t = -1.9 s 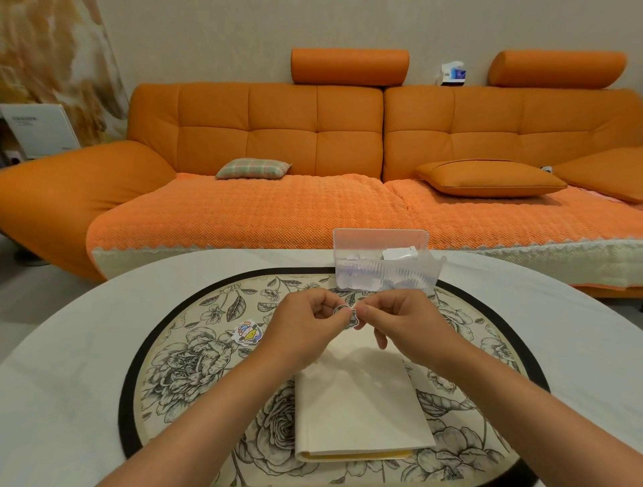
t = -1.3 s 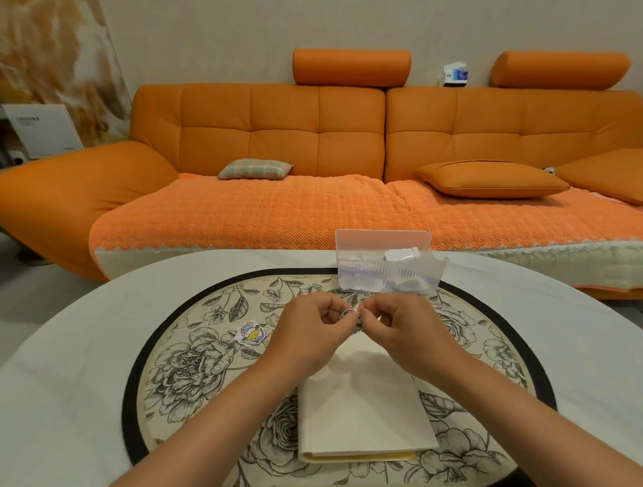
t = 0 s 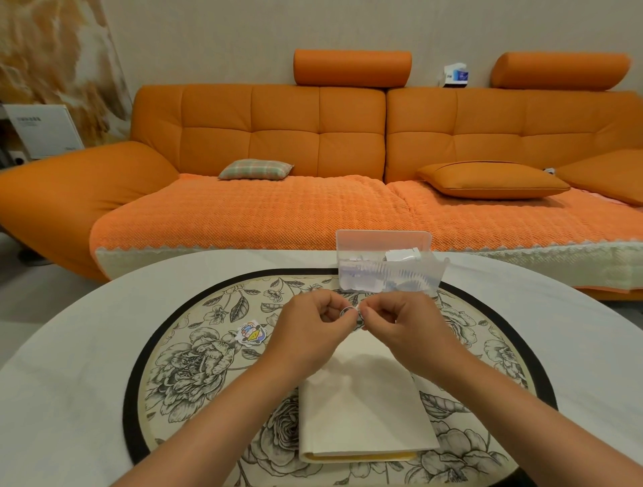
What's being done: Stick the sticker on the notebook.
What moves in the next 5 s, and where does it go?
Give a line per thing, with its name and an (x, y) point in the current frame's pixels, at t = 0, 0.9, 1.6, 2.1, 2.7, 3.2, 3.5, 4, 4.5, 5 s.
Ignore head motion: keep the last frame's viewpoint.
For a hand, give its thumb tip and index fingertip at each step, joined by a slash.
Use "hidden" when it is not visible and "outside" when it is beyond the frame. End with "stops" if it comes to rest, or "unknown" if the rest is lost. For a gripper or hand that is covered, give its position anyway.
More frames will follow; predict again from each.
small green and white sticker: (353, 313) (357, 315) (353, 313) (351, 306) (352, 305) stops
left hand: (355, 311)/(356, 315) (353, 308)/(358, 315) (347, 308)/(352, 314) (349, 303)/(353, 301) (354, 302)/(347, 285) (353, 302)/(354, 299) (356, 303)/(349, 308) (353, 306)/(359, 314) (354, 303)/(358, 311) (352, 301)/(354, 310)
right hand: (361, 306)/(358, 327) (359, 308)/(353, 317) (360, 305)/(357, 325) (362, 300)/(360, 322) (363, 299)/(360, 324) (363, 300)/(356, 313) (364, 298)/(359, 312) (360, 307)/(356, 317) (360, 299)/(355, 310) (361, 296)/(358, 308)

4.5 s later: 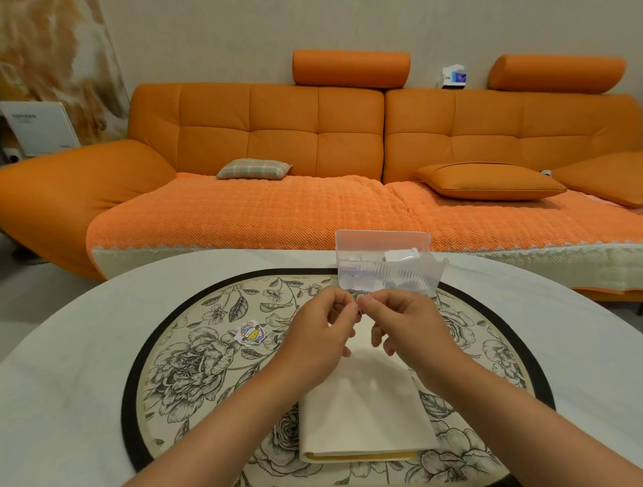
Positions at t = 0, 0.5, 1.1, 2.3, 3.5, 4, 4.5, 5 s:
small green and white sticker: (357, 299) (354, 303) (320, 285) (344, 288) (366, 290) (356, 315) stops
left hand: (355, 304)/(358, 311) (352, 302)/(354, 310) (317, 287)/(321, 302) (334, 278)/(336, 292) (337, 305)/(340, 321) (345, 332)/(347, 302) (346, 333)/(347, 304) (347, 335)/(358, 316)
right hand: (360, 299)/(356, 310) (362, 296)/(358, 308) (385, 234)/(386, 241) (352, 291)/(359, 296) (371, 282)/(372, 296) (359, 308)/(371, 324) (359, 311)/(377, 327) (355, 314)/(367, 291)

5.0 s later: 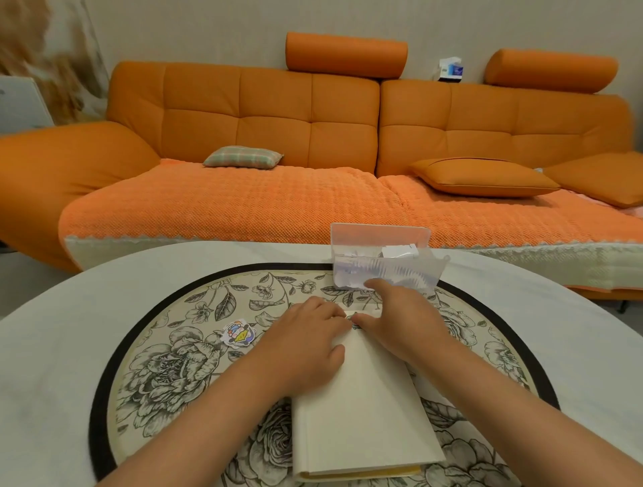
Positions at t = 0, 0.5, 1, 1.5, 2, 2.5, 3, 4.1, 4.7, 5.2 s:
yellow cartoon sticker: (240, 334) (240, 334) (240, 334) (240, 334) (240, 334) (240, 334) (240, 334) (261, 327) (311, 314) (349, 305)
left hand: (344, 337)/(356, 316) (356, 340)/(357, 306) (365, 353)/(366, 329) (366, 352)/(350, 304) (360, 353)/(336, 300) (331, 340)/(315, 293) (227, 323)/(230, 295) (239, 327)/(251, 292) (305, 303)/(312, 299) (345, 305)/(346, 303)
right hand: (352, 314)/(364, 288) (366, 328)/(359, 325) (365, 332)/(353, 316) (372, 337)/(359, 317) (362, 338)/(356, 308) (352, 341)/(354, 304) (261, 343)/(251, 323) (255, 321)/(258, 318) (320, 308)/(317, 308) (353, 309)/(352, 309)

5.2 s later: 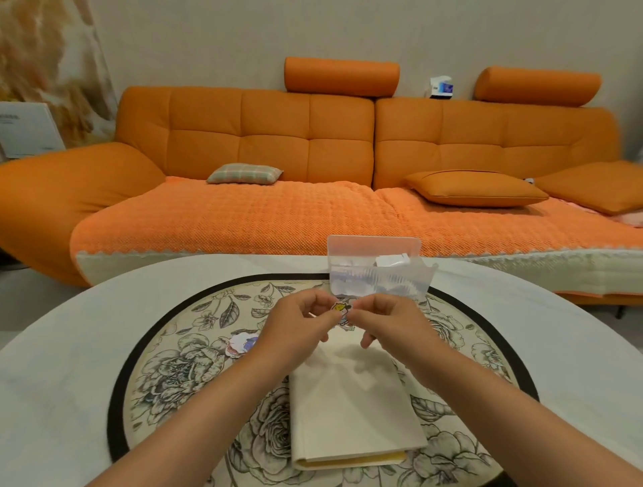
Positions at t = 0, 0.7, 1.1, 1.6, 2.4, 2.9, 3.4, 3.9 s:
yellow cartoon sticker: (343, 310) (347, 323) (346, 318) (348, 316) (343, 308) (343, 306) (344, 314) (346, 313)
left hand: (339, 310)/(340, 308) (345, 319)/(348, 320) (347, 320)/(351, 324) (349, 320)/(350, 327) (338, 309)/(345, 314) (344, 310)/(347, 313) (341, 313)/(344, 317) (344, 314)/(349, 319)
right hand: (347, 313)/(346, 313) (355, 318)/(350, 321) (355, 319)/(354, 325) (355, 320)/(362, 326) (351, 304)/(346, 314) (352, 305)/(348, 315) (351, 308)/(350, 319) (352, 312)/(350, 321)

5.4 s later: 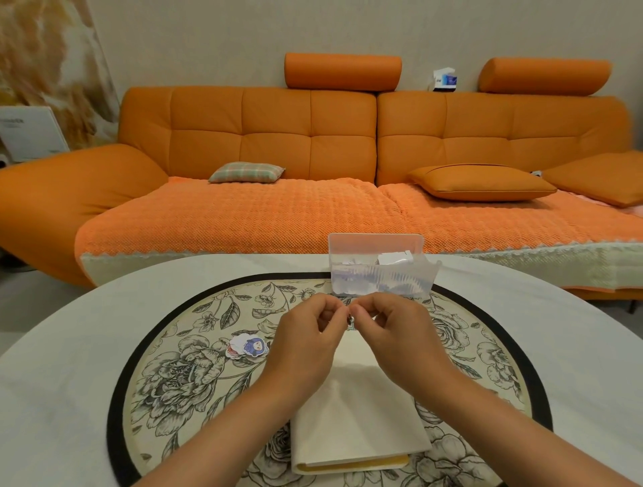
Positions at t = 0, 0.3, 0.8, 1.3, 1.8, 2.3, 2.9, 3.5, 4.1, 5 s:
yellow cartoon sticker: (350, 316) (349, 310) (348, 300) (326, 299) (304, 289) (312, 291) (340, 296) (342, 304) (374, 311) (367, 325)
small sticker backing piece: hidden hidden hidden (349, 292) (352, 241) hidden hidden hidden hidden hidden
left hand: (346, 307)/(348, 318) (344, 307)/(346, 320) (343, 304)/(348, 308) (324, 297)/(326, 307) (302, 288)/(305, 299) (305, 296)/(310, 311) (317, 276)/(331, 306) (341, 307)/(339, 320) (354, 339)/(354, 310) (359, 347)/(358, 315)
right hand: (355, 306)/(347, 318) (353, 306)/(348, 321) (354, 299)/(351, 311) (351, 288)/(348, 300) (358, 241)/(358, 243) (331, 301)/(330, 282) (348, 293)/(353, 299) (349, 297)/(352, 300) (376, 305)/(382, 320) (374, 321)/(379, 334)

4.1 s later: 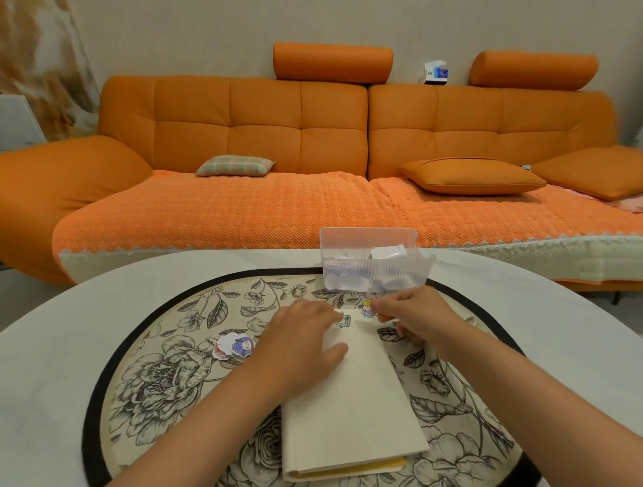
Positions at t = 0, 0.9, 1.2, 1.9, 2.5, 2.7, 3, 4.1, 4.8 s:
yellow cartoon sticker: (368, 307) (361, 322) (362, 324) (361, 321) (359, 321) (357, 320) (363, 323) stops
left hand: (347, 337)/(347, 306) (353, 344)/(352, 312) (353, 344)/(352, 312) (351, 343)/(352, 312) (350, 345)/(350, 314) (349, 345)/(355, 313) (347, 347)/(366, 314) (367, 342)/(359, 313) (364, 348)/(370, 333)
right hand: (370, 301)/(376, 316) (368, 318)/(373, 331) (366, 318)/(371, 331) (359, 315)/(377, 326) (355, 320)/(364, 320) (359, 314)/(363, 289) (393, 310)/(379, 301) (378, 334)/(363, 316) (385, 342)/(368, 329)

